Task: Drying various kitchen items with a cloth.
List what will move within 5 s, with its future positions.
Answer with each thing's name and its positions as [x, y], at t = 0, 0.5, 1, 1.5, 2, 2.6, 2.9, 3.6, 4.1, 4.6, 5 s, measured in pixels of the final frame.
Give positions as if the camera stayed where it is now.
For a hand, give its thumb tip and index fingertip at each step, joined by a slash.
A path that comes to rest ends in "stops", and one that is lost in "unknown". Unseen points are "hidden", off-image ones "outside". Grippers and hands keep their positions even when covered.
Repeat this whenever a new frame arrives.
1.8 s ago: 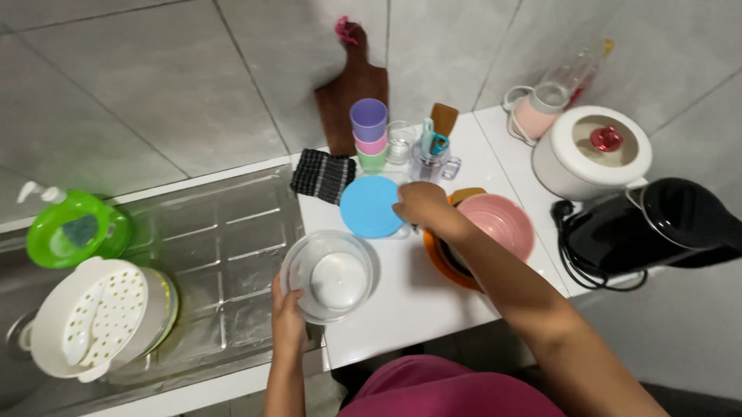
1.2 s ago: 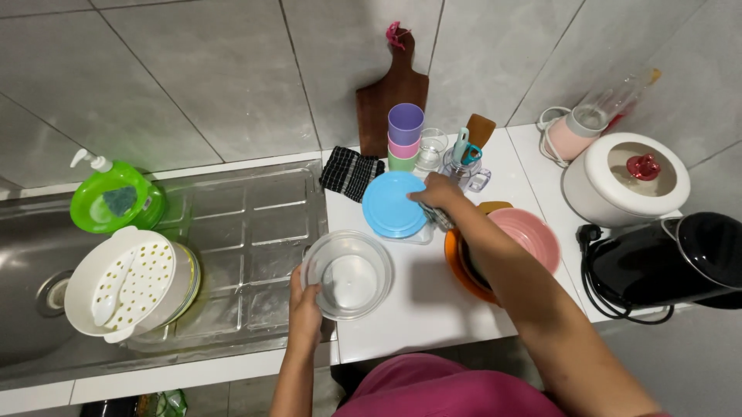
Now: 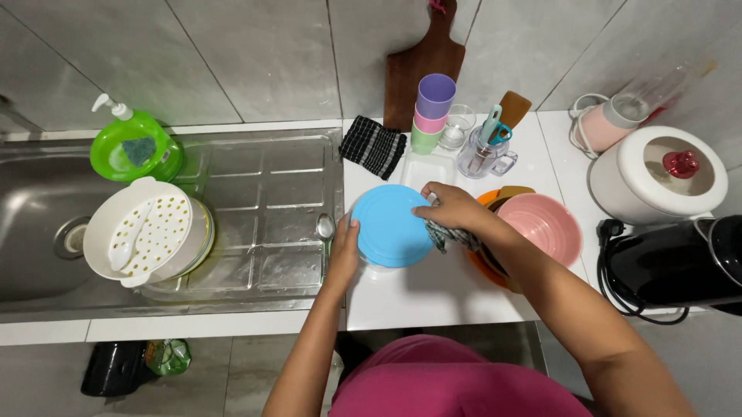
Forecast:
round blue plastic lid: [392, 226] [388, 226] [393, 228] [397, 230] [399, 227] [391, 226] [393, 226] [393, 224] [464, 203] [618, 195] [595, 201]
round clear plastic container: [385, 257] [385, 256] [391, 255] [394, 254] [395, 252] [390, 249] [392, 249] [390, 251] [456, 225] [577, 237] [565, 240]
green and white checked cloth: [449, 236] [446, 238] [442, 237] [439, 237] [435, 237] [433, 270] [435, 271] [440, 271] [499, 274] [627, 272] [618, 271]
left hand: [353, 221]/[355, 210] [354, 224]/[353, 213] [392, 217]/[376, 187] [398, 222]/[385, 189] [381, 215]/[375, 191] [374, 234]/[349, 208] [375, 234]/[352, 207] [373, 232]/[353, 207] [420, 212]/[417, 185] [567, 207]/[554, 176] [554, 210]/[540, 187]
right hand: [415, 213]/[424, 202] [411, 215]/[423, 206] [401, 238]/[410, 192] [399, 246]/[408, 199] [413, 236]/[421, 203] [415, 242]/[420, 216] [416, 241]/[421, 217] [416, 244]/[428, 215] [490, 239]/[486, 232] [656, 221]/[634, 213] [633, 221]/[609, 214]

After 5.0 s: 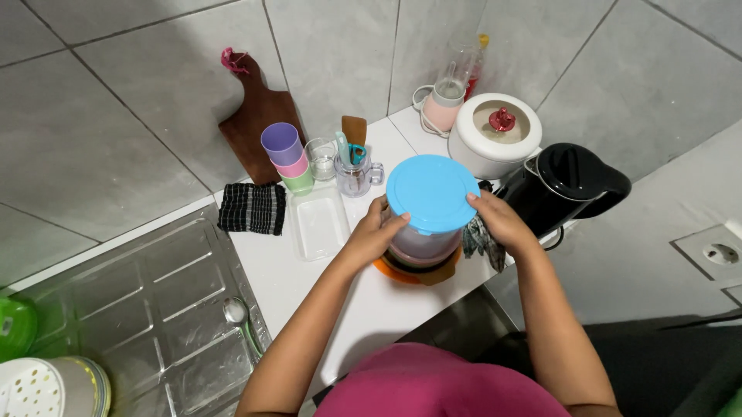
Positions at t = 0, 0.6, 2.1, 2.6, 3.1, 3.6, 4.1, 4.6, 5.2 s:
round blue plastic lid: [432, 193] [443, 181] stops
round clear plastic container: [425, 236] [426, 210] stops
green and white checked cloth: [482, 239] [493, 254] [474, 273] [346, 261] [244, 320] [223, 318] [218, 320] [172, 333] [87, 392]
stack of colorful bowls: [419, 259] [419, 259] [428, 225] [417, 216] stops
left hand: [406, 215]/[393, 196] [367, 236]/[368, 232] [412, 254]/[395, 242] [349, 282]/[340, 266] [243, 370]/[227, 348] outside outside outside [48, 415]/[49, 407]
right hand: [471, 195]/[456, 193] [497, 213]/[481, 213] [457, 243]/[453, 240] [357, 256]/[346, 222] [244, 302]/[234, 292] [202, 307]/[196, 299] [198, 312]/[194, 303] [151, 332]/[149, 315] [76, 406]/[66, 385]

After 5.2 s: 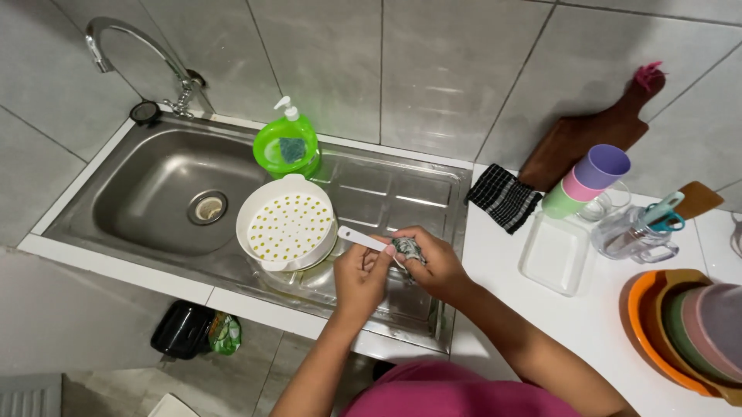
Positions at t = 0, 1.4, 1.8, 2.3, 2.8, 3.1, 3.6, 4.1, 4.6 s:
green and white checked cloth: [407, 251] [472, 256] [507, 249] [534, 275] [626, 310] [672, 318] [630, 315] outside [741, 209]
white plastic spoon: [371, 242] [459, 238] [486, 257] [530, 254] [621, 290] [641, 308] [599, 247] [693, 222] [690, 225]
left hand: [390, 248]/[389, 243] [455, 280]/[460, 280] [476, 292]/[466, 296] [513, 292]/[509, 295] [604, 318]/[592, 320] [630, 321]/[612, 321] [607, 279]/[612, 285] [594, 289]/[597, 287] [535, 277]/[539, 278]
right hand: [398, 255]/[397, 236] [464, 259]/[458, 232] [491, 242]/[482, 226] [529, 257]/[512, 251] [626, 290]/[603, 281] [687, 297]/[665, 282] [613, 305]/[615, 289] outside outside

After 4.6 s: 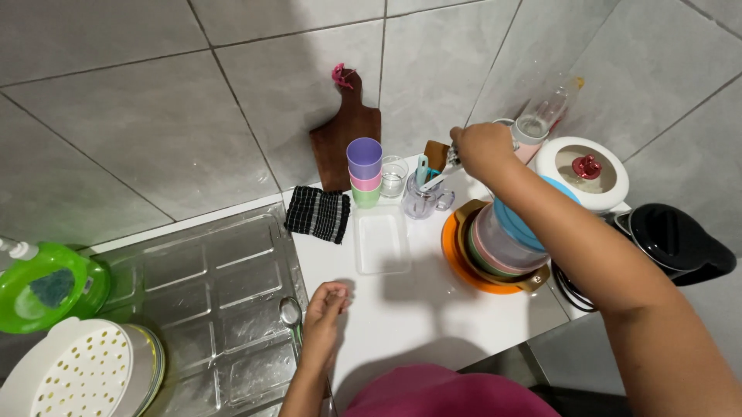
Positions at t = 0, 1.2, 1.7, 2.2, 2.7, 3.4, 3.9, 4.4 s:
green and white checked cloth: [454, 155] [382, 210] [369, 291] [392, 293] [395, 310] [340, 314] [346, 291] [333, 306]
white plastic spoon: [438, 180] hidden [427, 190] stops
bunch of metal spoons: [293, 323] [293, 323] [285, 324] [295, 325] [269, 326] [332, 302] [333, 306] [337, 328]
left hand: [344, 291]/[349, 289] [239, 331]/[241, 327] [294, 344]/[284, 350] [287, 344]/[282, 355] [266, 348]/[259, 352] [339, 346]/[327, 331] [330, 340]/[327, 340] [340, 347]/[339, 352]
right hand: [468, 149]/[461, 143] [383, 224]/[376, 202] [361, 310]/[358, 291] [383, 312]/[381, 295] [385, 327]/[381, 310] [345, 337]/[325, 315] [347, 294]/[345, 269] [332, 318]/[309, 293]

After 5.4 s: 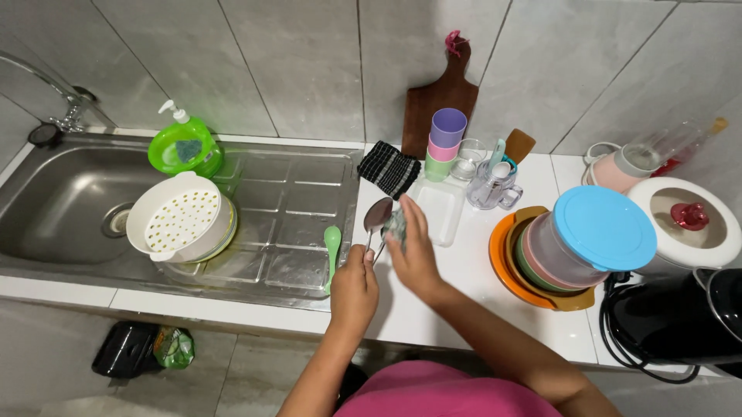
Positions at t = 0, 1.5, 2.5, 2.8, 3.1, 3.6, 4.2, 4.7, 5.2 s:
green and white checked cloth: [395, 227] [412, 226] [419, 234] [416, 244] [415, 238] [417, 237] [424, 251] [430, 260] [428, 261]
bunch of metal spoons: [376, 229] [398, 267] [380, 241] [383, 243] [382, 246] [385, 243] [387, 245] [390, 253] [395, 257]
left hand: [370, 255]/[369, 258] [389, 287]/[392, 297] [381, 266]/[383, 278] [383, 271]/[385, 284] [383, 271]/[379, 278] [383, 268]/[376, 275] [384, 271]/[383, 284] [385, 278]/[382, 291] [387, 281]/[383, 290]
right hand: [393, 229]/[405, 195] [419, 217]/[402, 206] [418, 221]/[411, 207] [400, 246]/[399, 213] [398, 245]/[397, 219] [399, 240]/[404, 225] [420, 243]/[419, 212] [415, 255]/[409, 238] [417, 259]/[407, 234]

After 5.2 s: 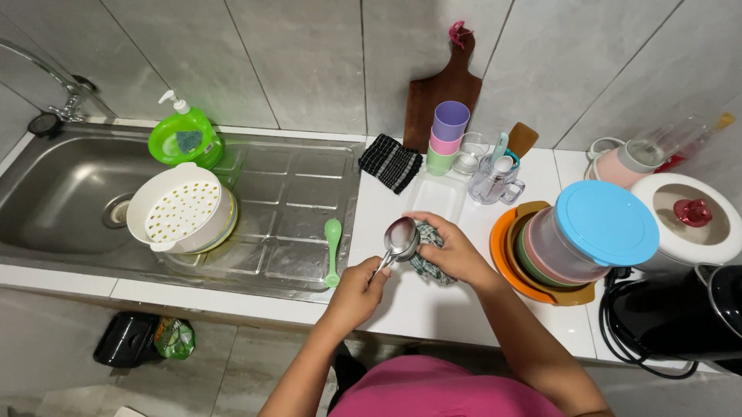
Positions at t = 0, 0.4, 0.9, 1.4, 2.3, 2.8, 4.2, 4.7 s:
green and white checked cloth: [429, 250] [427, 253] [395, 240] [384, 234] [389, 216] [422, 226] [407, 267] [411, 234]
bunch of metal spoons: [397, 247] [393, 243] [382, 236] [377, 227] [384, 241] [383, 221] [379, 234] [386, 233]
left hand: [388, 270]/[385, 279] [386, 265]/[379, 270] [378, 257]/[372, 265] [375, 250]/[372, 256] [382, 253]/[377, 260] [381, 245]/[380, 254] [376, 208]/[386, 219] [372, 201]/[387, 203]
right hand: [418, 248]/[408, 224] [419, 240]/[410, 228] [405, 244]/[409, 215] [385, 251]/[384, 214] [398, 227]/[390, 193] [435, 206]/[418, 209] [390, 258]/[383, 263] [399, 245]/[392, 233]

